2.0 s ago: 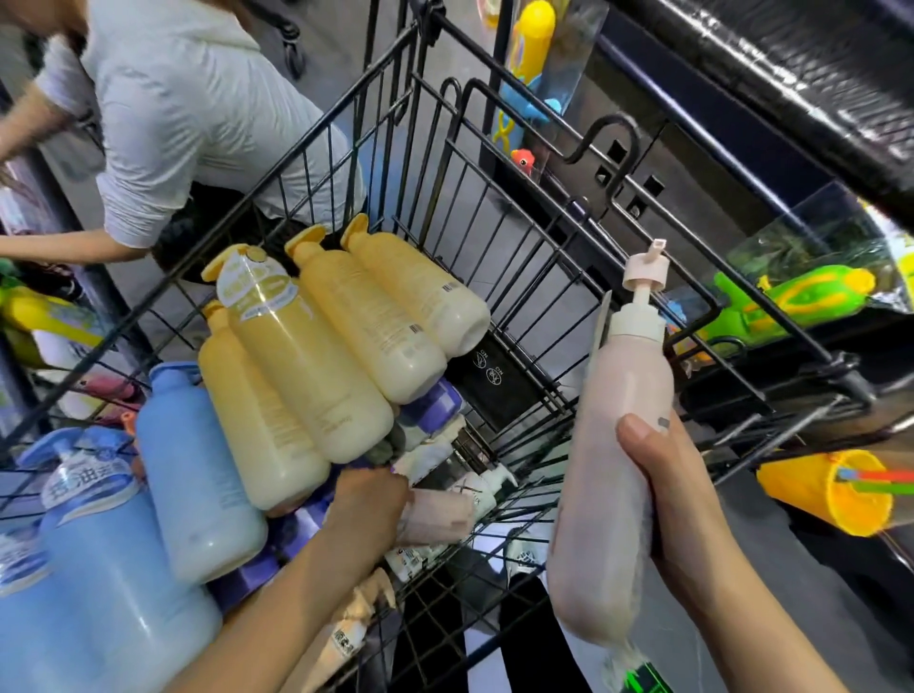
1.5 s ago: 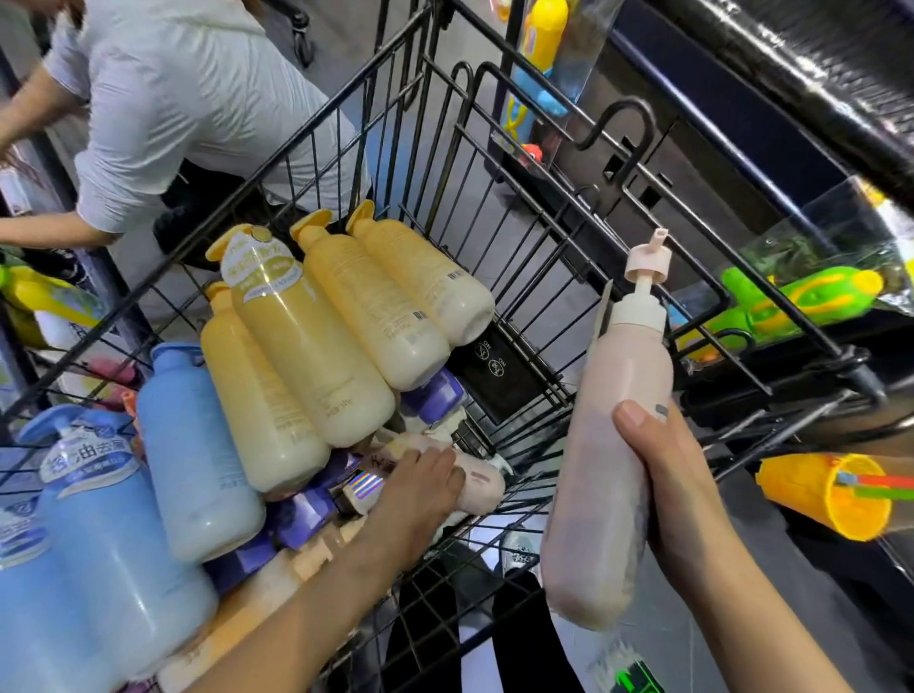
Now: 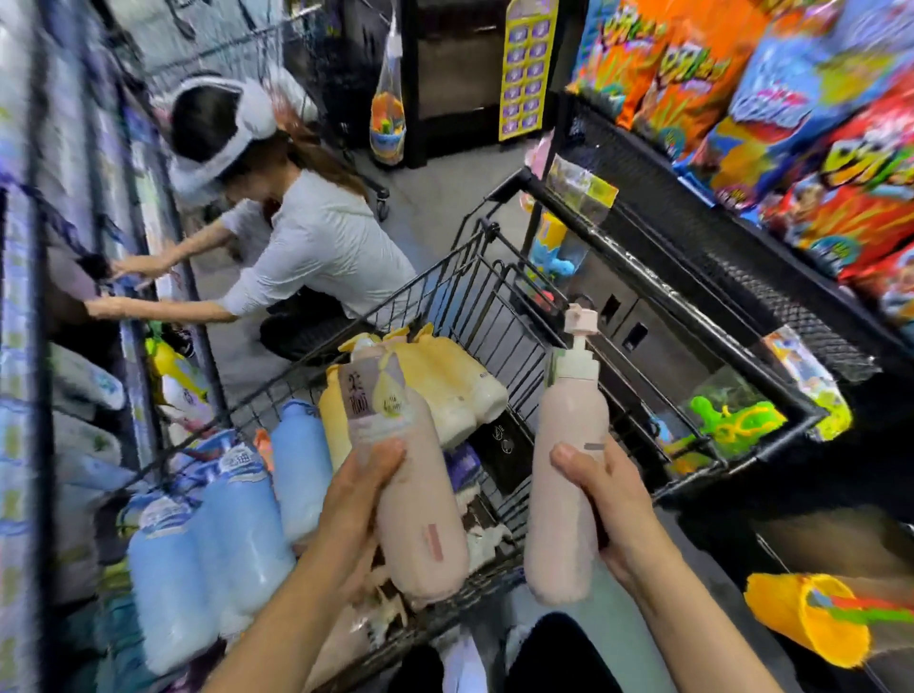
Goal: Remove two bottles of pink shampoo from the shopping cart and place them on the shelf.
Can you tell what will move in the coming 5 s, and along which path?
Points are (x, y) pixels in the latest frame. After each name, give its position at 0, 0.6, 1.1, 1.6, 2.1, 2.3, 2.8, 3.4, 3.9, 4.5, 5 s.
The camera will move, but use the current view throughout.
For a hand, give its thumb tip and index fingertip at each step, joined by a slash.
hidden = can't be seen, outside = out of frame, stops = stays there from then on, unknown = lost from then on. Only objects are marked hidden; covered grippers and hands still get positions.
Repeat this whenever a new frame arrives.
pink shampoo pump bottle: (566, 479) (555, 473) outside hidden hidden hidden hidden hidden hidden hidden hidden
pink shampoo pump bottle: (410, 486) outside hidden hidden hidden hidden hidden hidden hidden hidden hidden
left hand: (402, 451)/(409, 434) (391, 664)/(356, 625) unknown
right hand: (553, 460)/(548, 431) (537, 487)/(493, 441) outside unknown

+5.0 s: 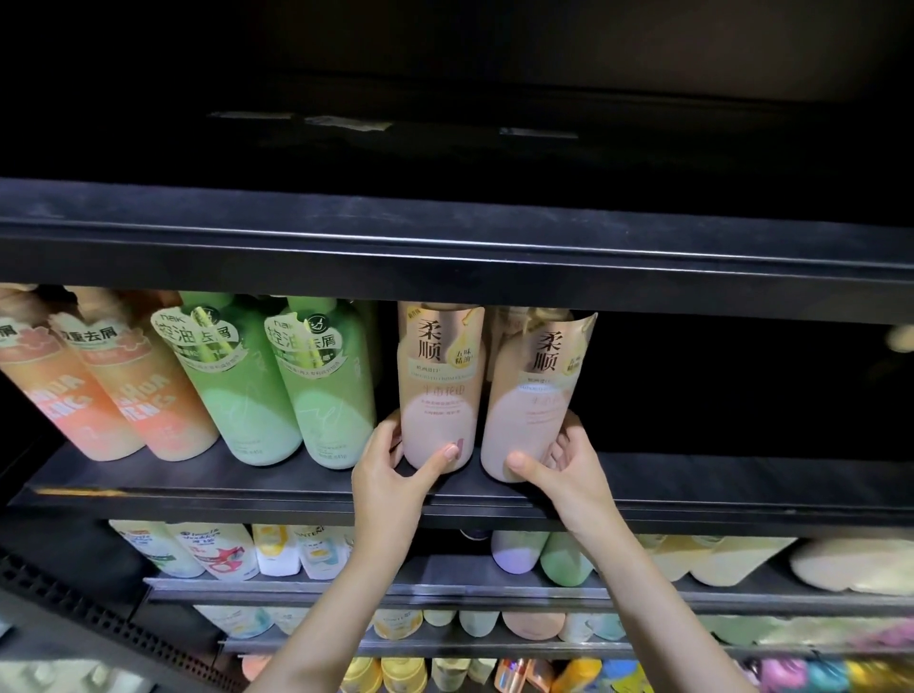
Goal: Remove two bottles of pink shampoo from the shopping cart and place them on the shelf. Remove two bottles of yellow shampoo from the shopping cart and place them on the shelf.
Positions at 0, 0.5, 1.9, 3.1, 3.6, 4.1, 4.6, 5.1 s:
pink shampoo pump bottle: (527, 397) (519, 388) (551, 422) stops
left hand: (456, 447)/(421, 419) (446, 440)/(414, 427) outside outside outside outside outside outside
right hand: (499, 463)/(532, 430) (491, 450)/(522, 424) outside outside outside outside outside outside

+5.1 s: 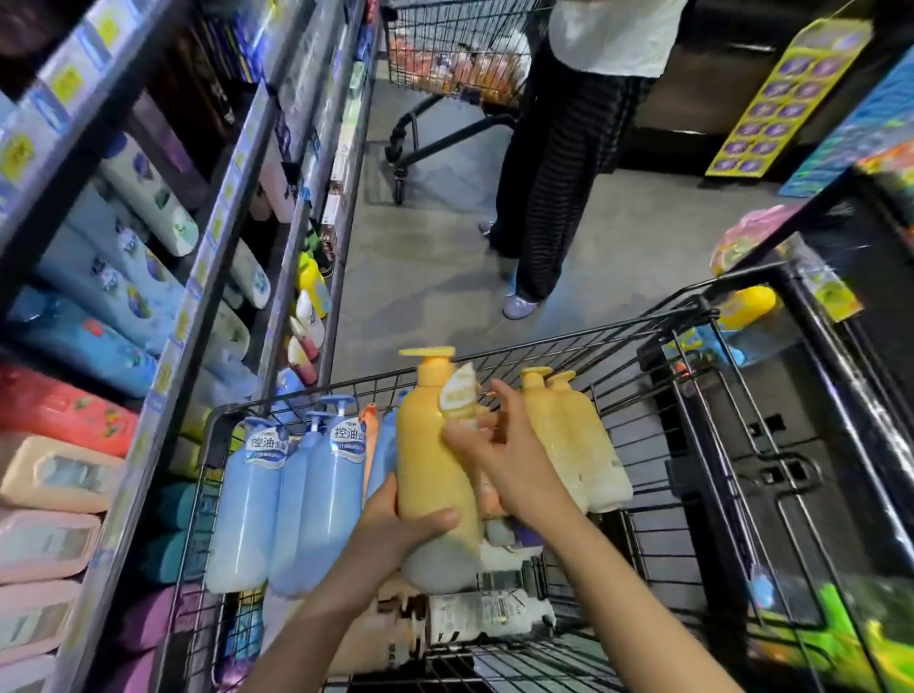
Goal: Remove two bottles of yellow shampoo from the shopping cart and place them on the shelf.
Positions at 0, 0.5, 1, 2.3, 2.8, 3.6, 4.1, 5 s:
yellow shampoo pump bottle: (437, 479) (382, 496) (379, 484) hidden hidden hidden hidden hidden
yellow shampoo pump bottle: (550, 436) (542, 448) (513, 462) hidden hidden hidden hidden hidden
left hand: (461, 519)/(441, 471) (398, 524)/(392, 496) (387, 504)/(390, 484) unknown
right hand: (436, 429)/(479, 383) (510, 445)/(570, 443) (491, 456)/(518, 460) unknown

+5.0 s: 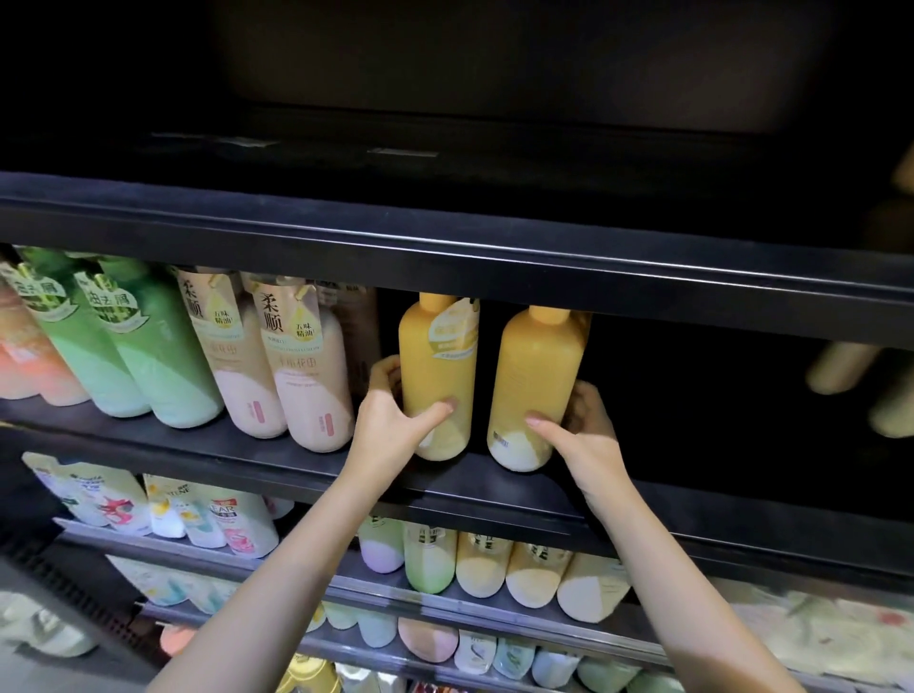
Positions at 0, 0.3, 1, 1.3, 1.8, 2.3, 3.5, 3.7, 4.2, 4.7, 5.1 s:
yellow shampoo pump bottle: (437, 376) (439, 376) (439, 377) (437, 378) (428, 357) (425, 347) hidden hidden hidden hidden hidden
yellow shampoo pump bottle: (533, 386) (534, 389) (528, 388) (524, 386) (497, 365) (490, 354) (492, 371) stops
left hand: (455, 402)/(408, 361) (472, 416)/(417, 367) (461, 433)/(411, 387) (460, 447)/(412, 395) (449, 413)/(407, 384) (444, 394)/(400, 370) outside outside unknown
right hand: (516, 419)/(548, 385) (512, 423)/(537, 382) (486, 439)/(540, 390) (496, 453)/(541, 396) (471, 419)/(519, 373) (467, 402)/(515, 360) outside unknown

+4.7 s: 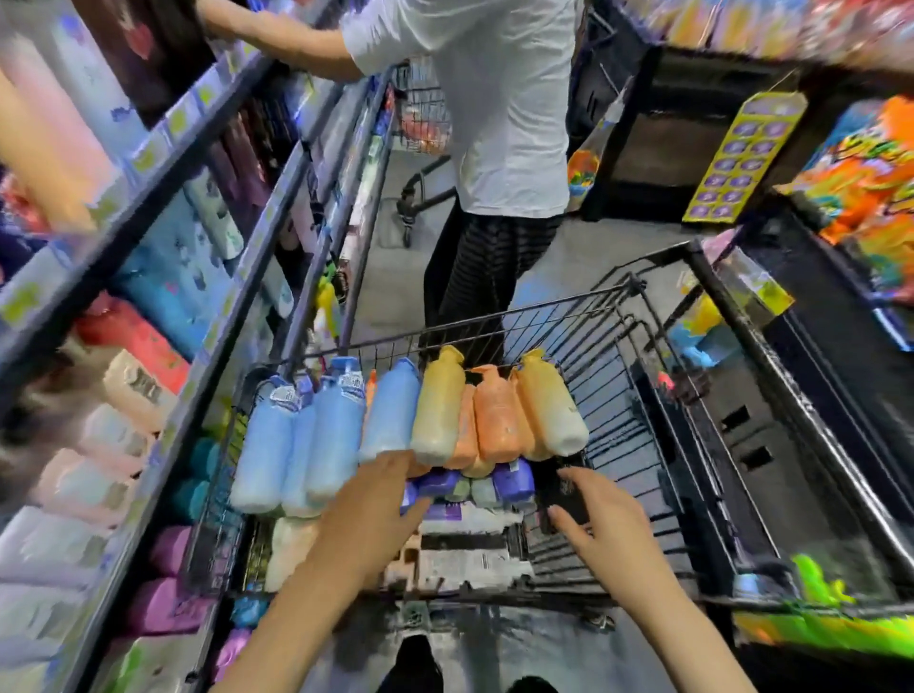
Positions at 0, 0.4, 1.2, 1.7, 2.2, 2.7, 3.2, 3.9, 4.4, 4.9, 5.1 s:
yellow shampoo pump bottle: (438, 407) (438, 407) (445, 406) (451, 416) (452, 394) (446, 617) hidden hidden hidden hidden hidden
yellow shampoo pump bottle: (551, 404) (551, 404) (540, 402) (539, 420) (591, 414) (631, 499) outside hidden hidden hidden hidden
left hand: (429, 490)/(418, 445) (456, 412)/(443, 386) (472, 406)/(427, 382) (479, 412)/(435, 391) (481, 380)/(453, 366) (498, 591)/(433, 586) unknown
right hand: (549, 504)/(554, 474) (537, 427)/(550, 404) (519, 399)/(560, 394) (518, 413)/(544, 425) (569, 409)/(581, 408) (640, 534)/(581, 459) outside unknown

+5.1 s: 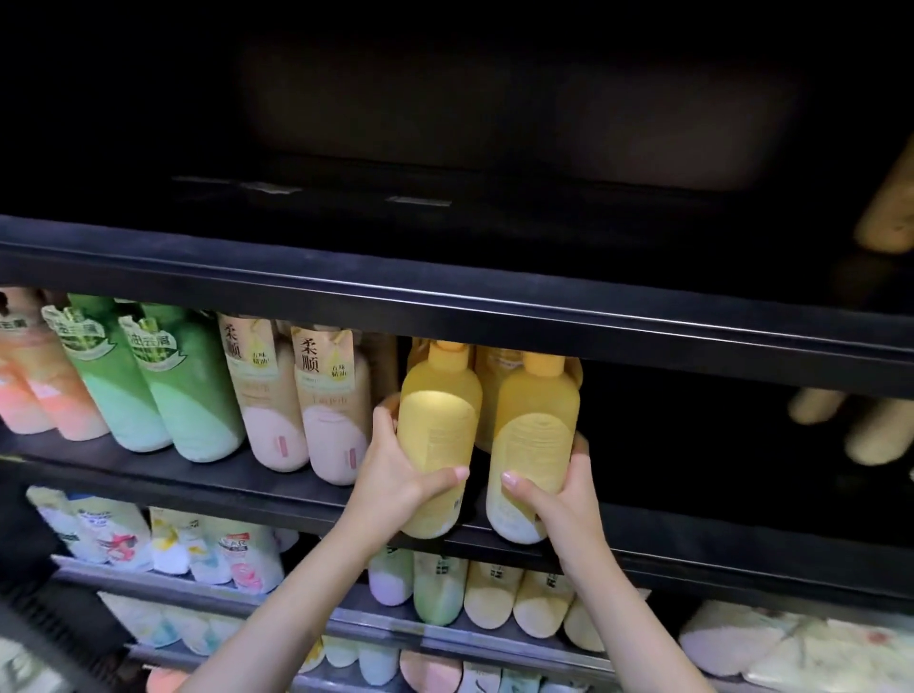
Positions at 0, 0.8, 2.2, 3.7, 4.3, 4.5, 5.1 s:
yellow shampoo pump bottle: (436, 443) (431, 429) (433, 432) (421, 420) (417, 412) (417, 412) hidden
yellow shampoo pump bottle: (531, 450) (527, 442) (511, 440) (496, 429) (492, 421) (492, 421) hidden
left hand: (467, 473)/(411, 405) (457, 465)/(409, 438) (446, 514)/(408, 453) (436, 489)/(410, 447) (414, 531)/(392, 475) (433, 579)/(421, 525) outside
right hand: (501, 483)/(543, 434) (493, 473)/(547, 435) (482, 516)/(527, 463) (469, 500)/(504, 471) (487, 526)/(529, 473) (557, 638)/(583, 582) unknown

